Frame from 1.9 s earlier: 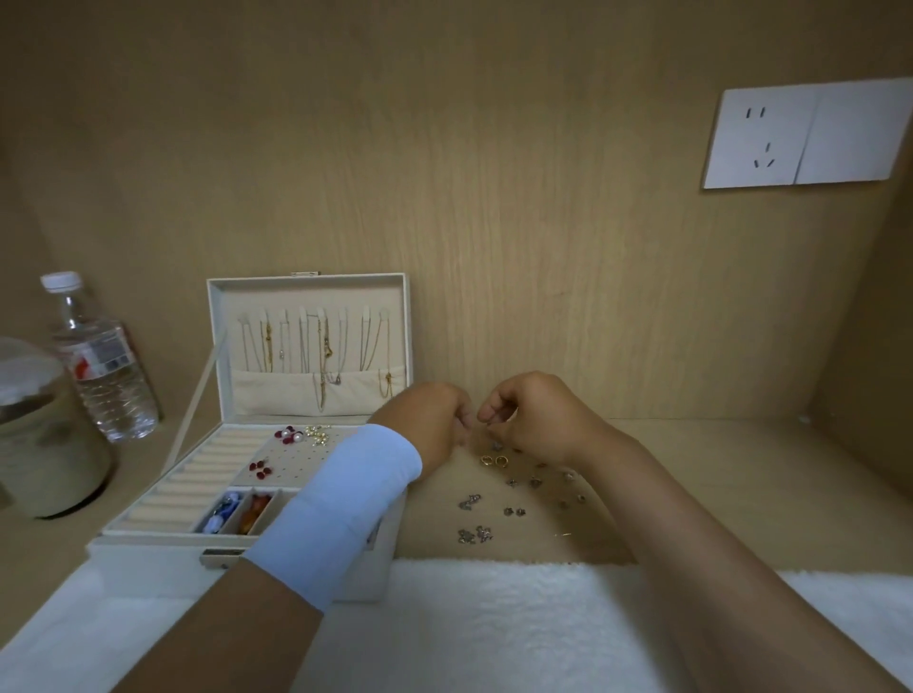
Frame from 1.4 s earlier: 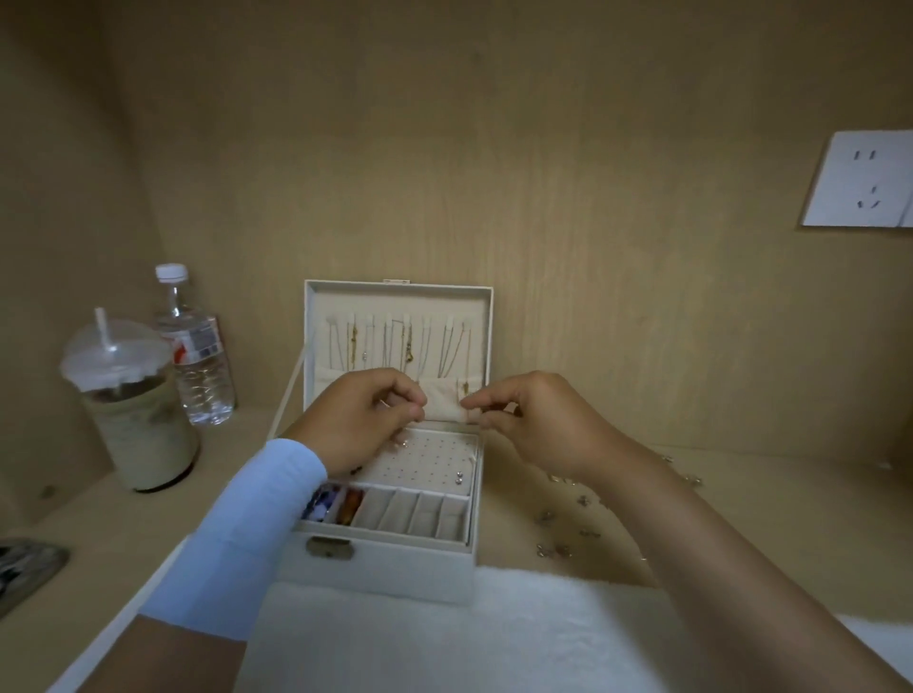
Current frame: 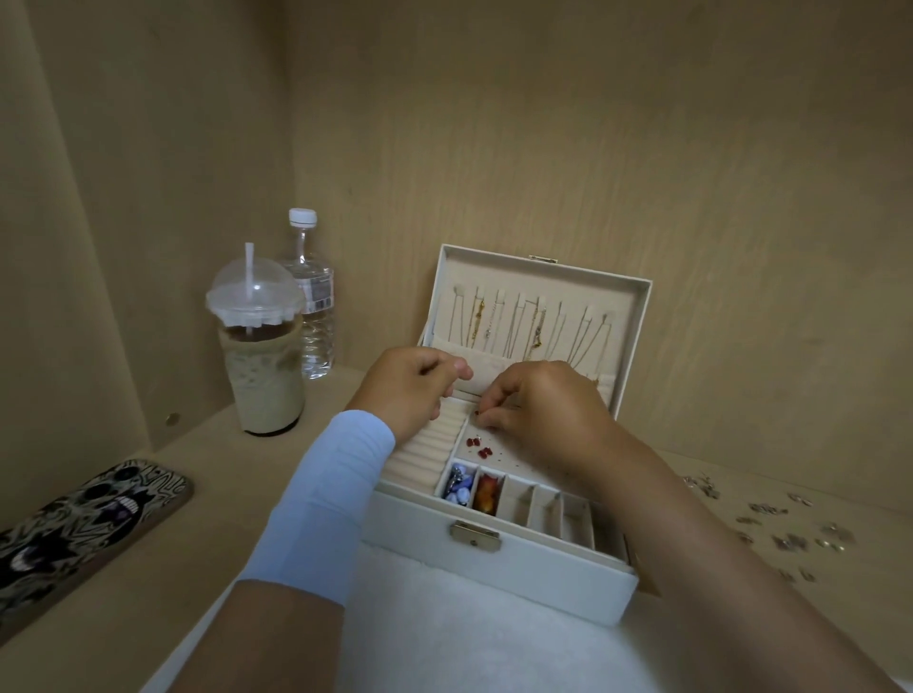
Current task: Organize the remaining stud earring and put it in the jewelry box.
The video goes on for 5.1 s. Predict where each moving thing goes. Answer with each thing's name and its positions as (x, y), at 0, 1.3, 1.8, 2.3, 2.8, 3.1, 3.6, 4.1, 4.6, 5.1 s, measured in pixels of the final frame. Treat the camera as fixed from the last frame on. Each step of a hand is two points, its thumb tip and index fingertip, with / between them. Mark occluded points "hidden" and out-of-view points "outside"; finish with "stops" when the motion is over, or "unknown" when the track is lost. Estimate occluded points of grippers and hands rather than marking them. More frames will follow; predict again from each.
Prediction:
gold flower stud earring: hidden (495, 363) (497, 389) (487, 425) (487, 434) (487, 435) (490, 437) (492, 440) (492, 440) hidden
gold hoop earring: hidden hidden hidden hidden hidden hidden hidden hidden (714, 487) (631, 433)
left hand: (457, 358)/(471, 371) (488, 363)/(494, 363) (483, 391)/(496, 388) (462, 413)/(488, 424) (467, 416)/(493, 422) (468, 417)/(491, 424) (619, 410)/(642, 411) (695, 488)/(692, 485) (691, 461)/(693, 475) (595, 422)/(608, 418)
right hand: (476, 416)/(478, 415) (497, 374)/(495, 354) (502, 389)/(499, 379) (485, 431)/(483, 425) (497, 436)/(488, 436) (498, 436)/(487, 436) (694, 446)/(682, 438) (707, 508)/(692, 492) (714, 481)/(704, 488) (624, 439)/(625, 431)

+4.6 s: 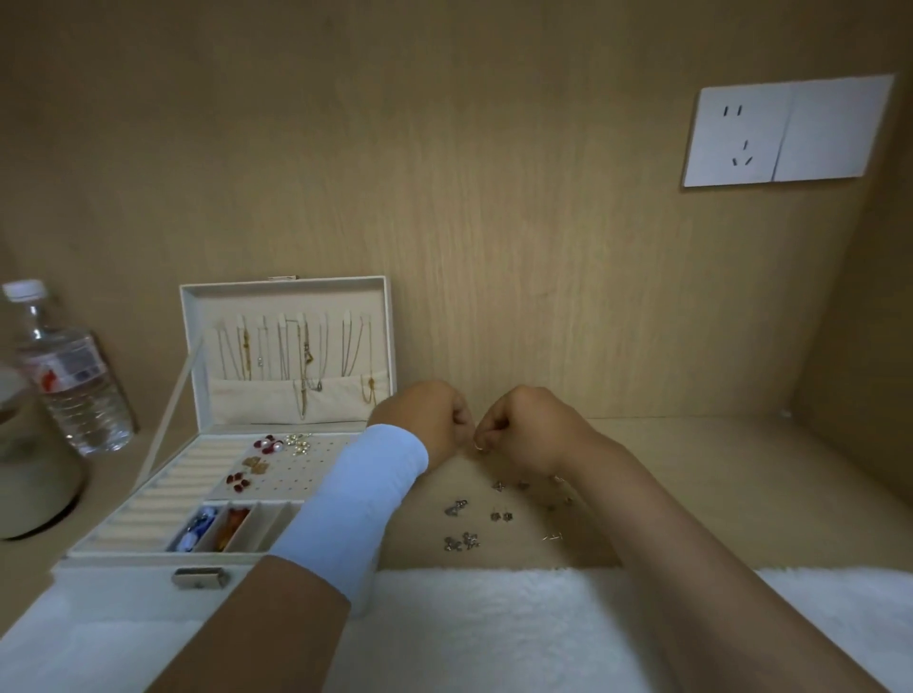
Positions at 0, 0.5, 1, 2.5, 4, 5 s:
gold hoop earring: (481, 447) (352, 427) hidden hidden hidden (261, 546)
gold hoop earring: hidden (319, 428) (237, 452) hidden hidden (262, 528)
silver bow stud earring: (471, 540) (471, 540) (471, 540) (471, 540) (416, 404) (290, 386)
silver bow stud earring: (452, 543) (452, 543) (452, 543) (452, 543) hidden (280, 398)
left hand: (457, 430)/(463, 442) (317, 427)/(325, 421) (231, 454)/(233, 447) (392, 471)/(399, 467) (355, 416)/(370, 424) (280, 384)/(288, 388)
right hand: (485, 441)/(479, 449) (350, 435)/(345, 428) (236, 529)/(233, 525) (453, 495)/(435, 497) (415, 414)/(407, 404) (286, 392)/(284, 377)

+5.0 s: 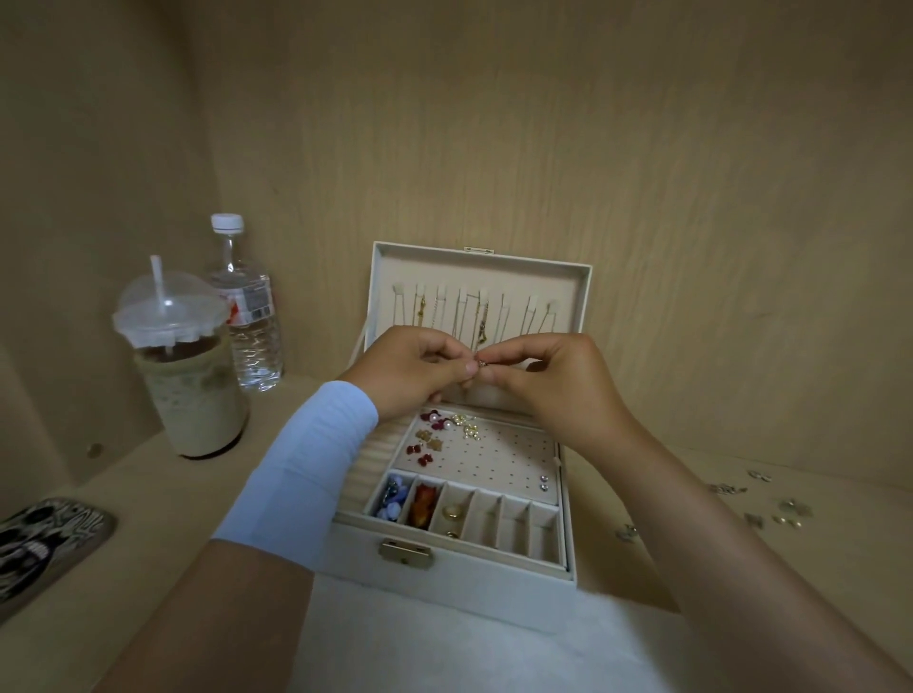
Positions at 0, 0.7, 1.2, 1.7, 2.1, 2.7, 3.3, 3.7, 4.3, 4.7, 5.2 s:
silver bow stud earring: (479, 366) (448, 429) (451, 440) stops
silver bow stud earring: (469, 377) (434, 380) (452, 374) (461, 369) (468, 388) (459, 439) (461, 446) stops
left hand: (473, 363)/(479, 368) (433, 366)/(430, 375) (451, 362)/(455, 366) (458, 368)/(462, 362) (456, 387)/(463, 387) (438, 426)/(459, 436) (480, 413)/(494, 418) (665, 442)/(668, 448) (656, 475)/(654, 476) (643, 467)/(642, 458) (630, 426)/(629, 437)
right hand: (479, 372)/(479, 356) (446, 427)/(452, 427) (466, 380)/(467, 351) (470, 368)/(461, 354) (474, 388)/(472, 377) (457, 446)/(464, 450) (544, 390)/(537, 399) (694, 452)/(677, 452) (679, 466)/(691, 476) (667, 464)/(663, 464) (670, 445)/(648, 434)

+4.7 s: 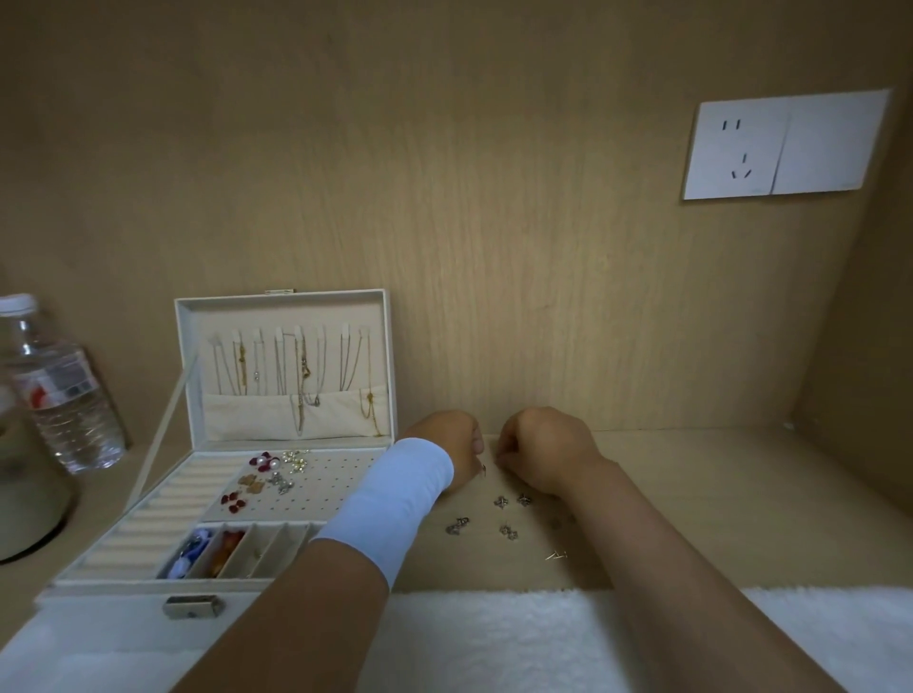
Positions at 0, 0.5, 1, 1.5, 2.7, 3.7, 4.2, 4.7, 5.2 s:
silver hoop earring: hidden hidden hidden (426, 437) (267, 441) (284, 563) stops
silver hoop earring: hidden hidden (461, 452) hidden (245, 441) (277, 473) (284, 526) (288, 557) (288, 557)
left hand: (477, 460)/(479, 452) (451, 427)/(456, 437) (453, 437)/(461, 438) (402, 416)/(409, 419) (242, 452)/(248, 446) (262, 466)/(270, 464) (272, 528)/(278, 519) (274, 522)/(284, 518) (453, 489)/(456, 482)
right hand: (499, 452)/(498, 453) (491, 436)/(473, 430) (475, 497)/(465, 484) (421, 433)/(413, 424) (234, 464)/(240, 451) (271, 485)/(269, 471) (272, 530)/(285, 535) (286, 520)/(280, 531) (476, 514)/(460, 509)

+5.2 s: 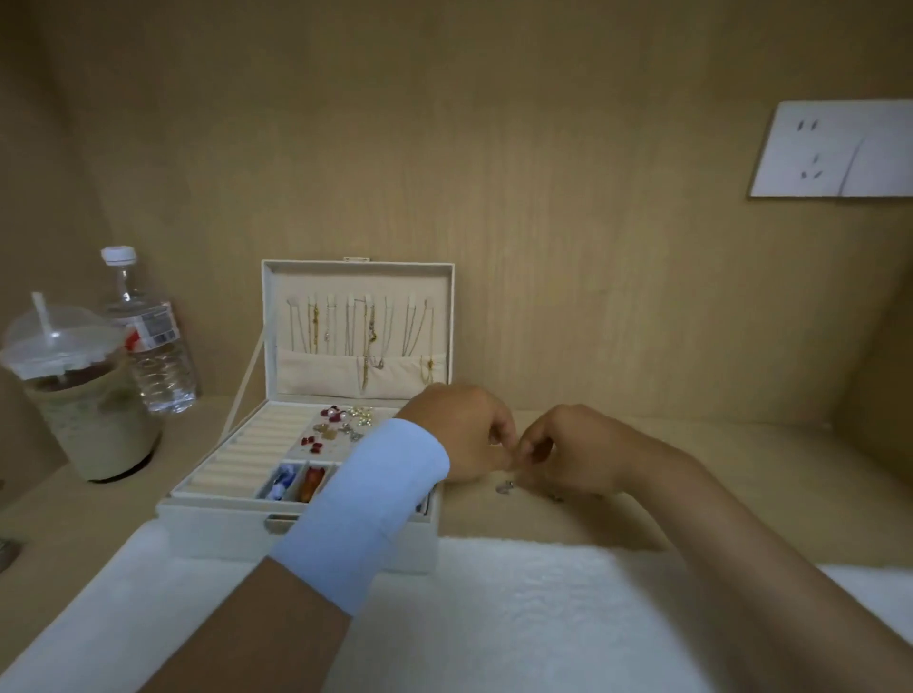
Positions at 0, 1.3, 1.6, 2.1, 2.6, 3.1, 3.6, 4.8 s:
small silver stud earring: hidden (448, 393) (369, 373) (332, 373) (335, 361) (371, 414) (368, 423) (368, 427)
left hand: (513, 449)/(513, 444) (436, 393)/(447, 378) (364, 379)/(365, 371) (323, 369)/(330, 371) (332, 376)/(346, 367) (328, 376)/(334, 379) stops
right hand: (528, 475)/(513, 470) (449, 389)/(439, 398) (368, 374)/(363, 385) (333, 390)/(324, 360) (338, 363)/(337, 355) (370, 415)/(370, 412) (369, 427)/(367, 420) (372, 424)/(367, 424)

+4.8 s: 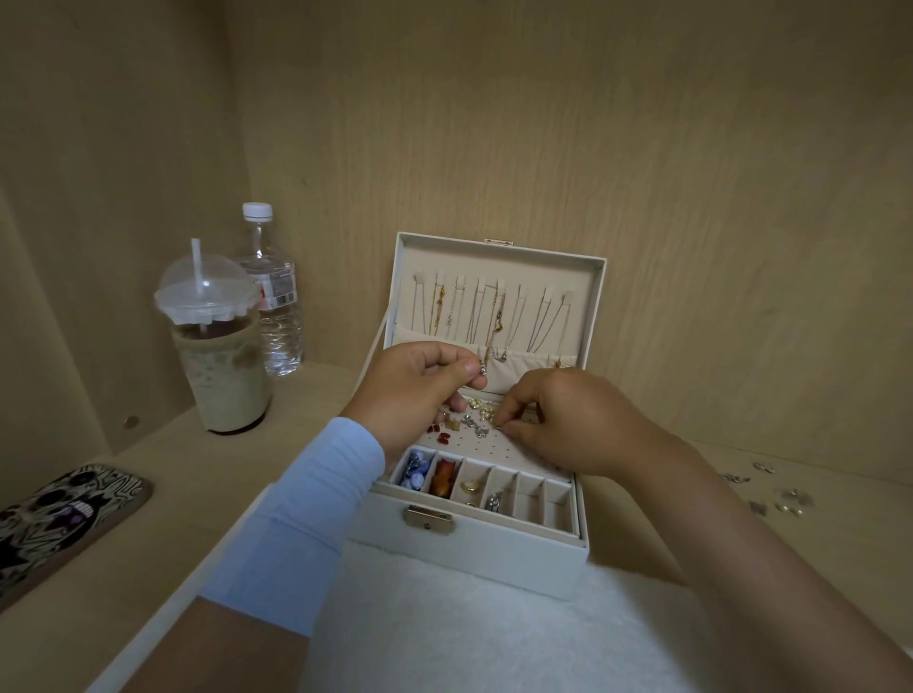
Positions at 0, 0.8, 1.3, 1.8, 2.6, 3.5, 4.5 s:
small silver stud earring: (482, 370) (507, 350) (507, 422) (504, 426) (504, 432) (511, 437) hidden
left hand: (468, 362)/(482, 365) (498, 351)/(513, 354) (502, 413)/(510, 417) (505, 416)/(507, 415) (488, 405)/(507, 418) (697, 474)/(699, 473) (666, 405)/(680, 394)
right hand: (500, 422)/(493, 421) (511, 359)/(506, 350) (511, 430)/(507, 424) (508, 431)/(506, 428) (506, 440)/(502, 434) (733, 491)/(714, 489) (675, 405)/(665, 410)

